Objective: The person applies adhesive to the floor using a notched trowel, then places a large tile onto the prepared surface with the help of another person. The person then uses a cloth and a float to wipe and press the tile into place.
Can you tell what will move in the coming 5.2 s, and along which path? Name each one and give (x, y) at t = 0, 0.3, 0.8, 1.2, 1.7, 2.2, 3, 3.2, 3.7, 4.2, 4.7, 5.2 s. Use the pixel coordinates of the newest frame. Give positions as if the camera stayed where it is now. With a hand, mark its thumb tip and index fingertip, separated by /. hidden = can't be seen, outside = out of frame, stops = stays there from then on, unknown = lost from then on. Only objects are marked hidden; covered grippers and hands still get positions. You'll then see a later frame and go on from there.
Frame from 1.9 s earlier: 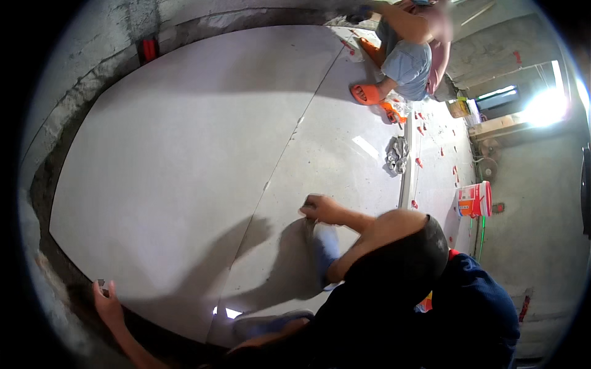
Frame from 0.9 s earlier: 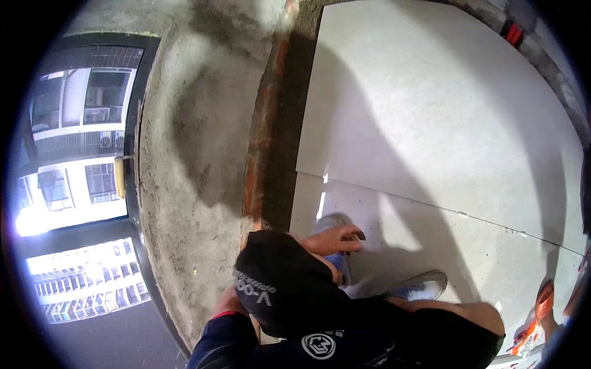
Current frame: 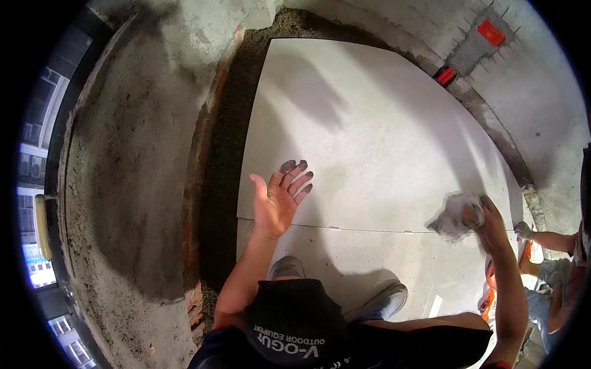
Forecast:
dirty gray-white cloth: (456, 217) (321, 175) (312, 171) (345, 160) (353, 166) (326, 186) (343, 179) (328, 180) (335, 190) (336, 187) (304, 203) (344, 168)
left hand: (249, 173)/(295, 165) (233, 174)/(269, 147) (267, 184)/(286, 158) (254, 186)/(268, 149) (295, 201)/(297, 154) (268, 180)/(292, 154) (302, 198)/(314, 171) (332, 211)/(329, 184) (335, 216)/(327, 188) (304, 217)/(313, 181) (297, 205)/(286, 179) (351, 182)/(351, 163)
right hand: (472, 208)/(467, 201) (341, 160)/(332, 158) (315, 170)/(317, 171) (359, 147)/(353, 146) (361, 154)/(357, 154) (339, 170)/(333, 167) (358, 161)/(348, 162) (334, 173)/(331, 171) (346, 169)/(338, 171) (342, 170)/(333, 170) (308, 189)/(295, 190) (407, 171)/(387, 170)

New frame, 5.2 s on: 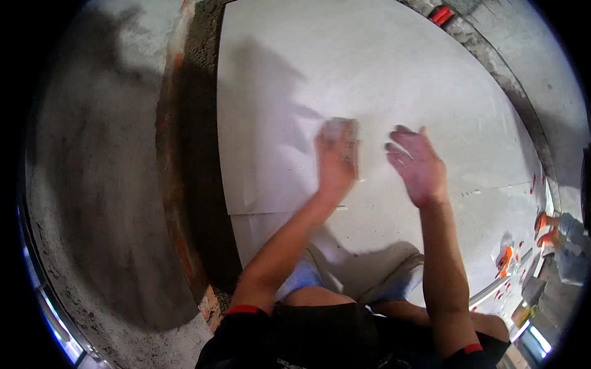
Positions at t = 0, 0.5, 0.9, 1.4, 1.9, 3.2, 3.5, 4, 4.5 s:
dirty gray-white cloth: (340, 135) (202, 140) (425, 148) (204, 80) hidden (326, 44) (309, 83) (512, 190) (465, 277)
red rubber float with white handle: hidden hidden hidden hidden hidden hidden hidden (451, 340) (488, 309)
left hand: (351, 150)/(347, 128) (214, 146)/(207, 131) (431, 160)/(434, 143) (224, 85)/(227, 72) (189, 158)/(183, 143) (376, 52)/(369, 26) (353, 64)/(327, 57) (519, 185)/(518, 183) (472, 89)/(467, 76)
right hand: (420, 132)/(394, 132) (413, 135)/(392, 141) (473, 140)/(457, 136) (482, 207)/(479, 212) (457, 290)/(456, 287) (364, 362)/(365, 364) outside outside (491, 350)/(487, 350)

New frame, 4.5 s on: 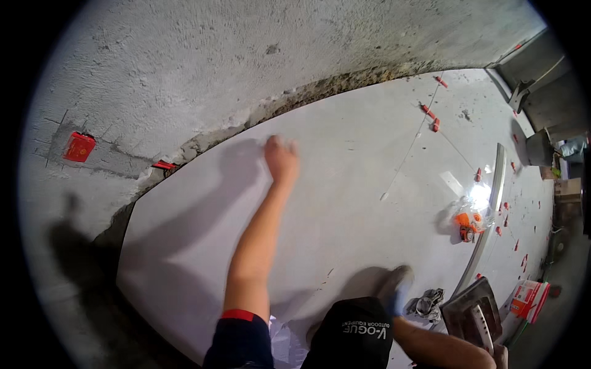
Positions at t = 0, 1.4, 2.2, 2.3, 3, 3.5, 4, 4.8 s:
red rubber float with white handle: (473, 313) (360, 151) (352, 119) (370, 141) (375, 142) (187, 245) (241, 255) (240, 272)
left hand: (294, 144)/(279, 136) (240, 152)/(224, 135) (237, 154)/(220, 137) (242, 153)/(225, 136) (243, 283)/(218, 277) (249, 315)/(231, 324) (256, 312)/(237, 321) (218, 334)/(208, 343)
right hand: (490, 352)/(489, 351) (381, 162)/(385, 174) (384, 141)/(389, 160) (391, 151)/(396, 163) (405, 145)/(421, 162) (231, 231)/(260, 227) (254, 238)/(281, 234) (240, 264)/(272, 257)

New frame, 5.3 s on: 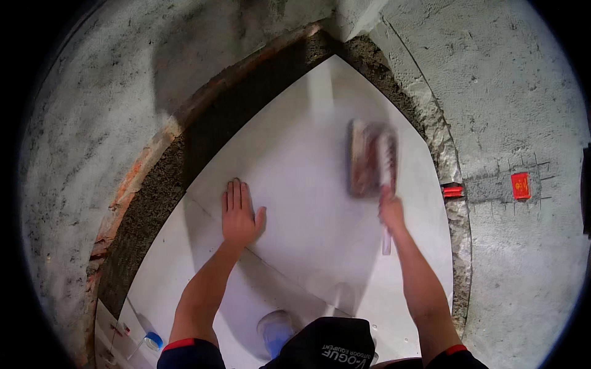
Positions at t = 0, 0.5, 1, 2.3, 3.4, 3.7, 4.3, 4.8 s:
red rubber float with white handle: (372, 159) (382, 77) (305, 133) (281, 164) (389, 227) (394, 256) (442, 269) (449, 291)
left hand: (262, 209)/(243, 185) (254, 214)/(235, 190) (250, 212)/(225, 193) (244, 219)/(220, 206) (218, 220)/(198, 209) (234, 210)/(211, 190) (362, 276)/(368, 255) (363, 287)/(374, 267)
right hand: (385, 186)/(383, 206) (407, 134)/(393, 158) (354, 169)/(353, 198) (310, 199)/(322, 210) (401, 244)/(391, 256) (399, 274)/(387, 278) (434, 295)/(418, 297) (441, 314)/(424, 323)

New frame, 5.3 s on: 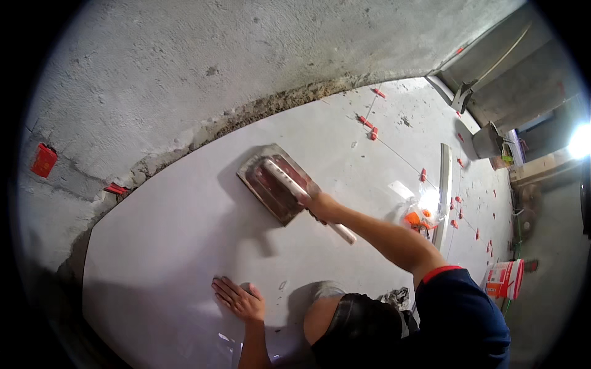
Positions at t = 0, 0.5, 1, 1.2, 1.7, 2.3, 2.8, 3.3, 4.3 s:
red rubber float with white handle: (278, 184) (286, 180) (308, 166) (303, 146) (313, 138) (325, 158) (292, 157) (247, 164) (261, 195)
left hand: (249, 285)/(222, 279) (253, 281)/(224, 273) (275, 276)/(234, 261) (269, 278)/(227, 265) (279, 277)/(232, 259) (290, 274)/(247, 257) (280, 272)/(238, 254) (252, 275)/(210, 268) (224, 221)/(225, 215)
right hand: (298, 192)/(307, 207) (307, 189)/(317, 184) (327, 173)/(335, 191) (331, 153)/(333, 176) (342, 154)/(345, 180) (343, 162)/(343, 176) (306, 162)/(309, 171) (287, 189)/(291, 201) (410, 294)/(411, 296)

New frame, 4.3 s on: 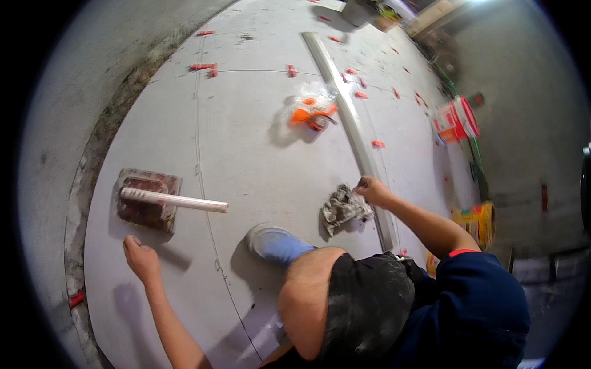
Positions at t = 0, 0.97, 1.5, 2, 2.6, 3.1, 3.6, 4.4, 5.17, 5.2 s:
notched trowel with wooden handle: hidden hidden hidden hidden hidden (196, 94) (198, 44) hidden (177, 61) (173, 63)
left hand: (140, 249)/(136, 243) (155, 189)/(148, 173) outside unknown
right hand: (353, 190)/(358, 190) (327, 224)/(328, 221) (255, 214)/(259, 208) (182, 326)/(175, 304) (208, 317)/(222, 307) (212, 132)/(201, 142) (209, 59)/(206, 59) (161, 64)/(158, 63) (187, 69)/(183, 71) (186, 70)/(182, 72)

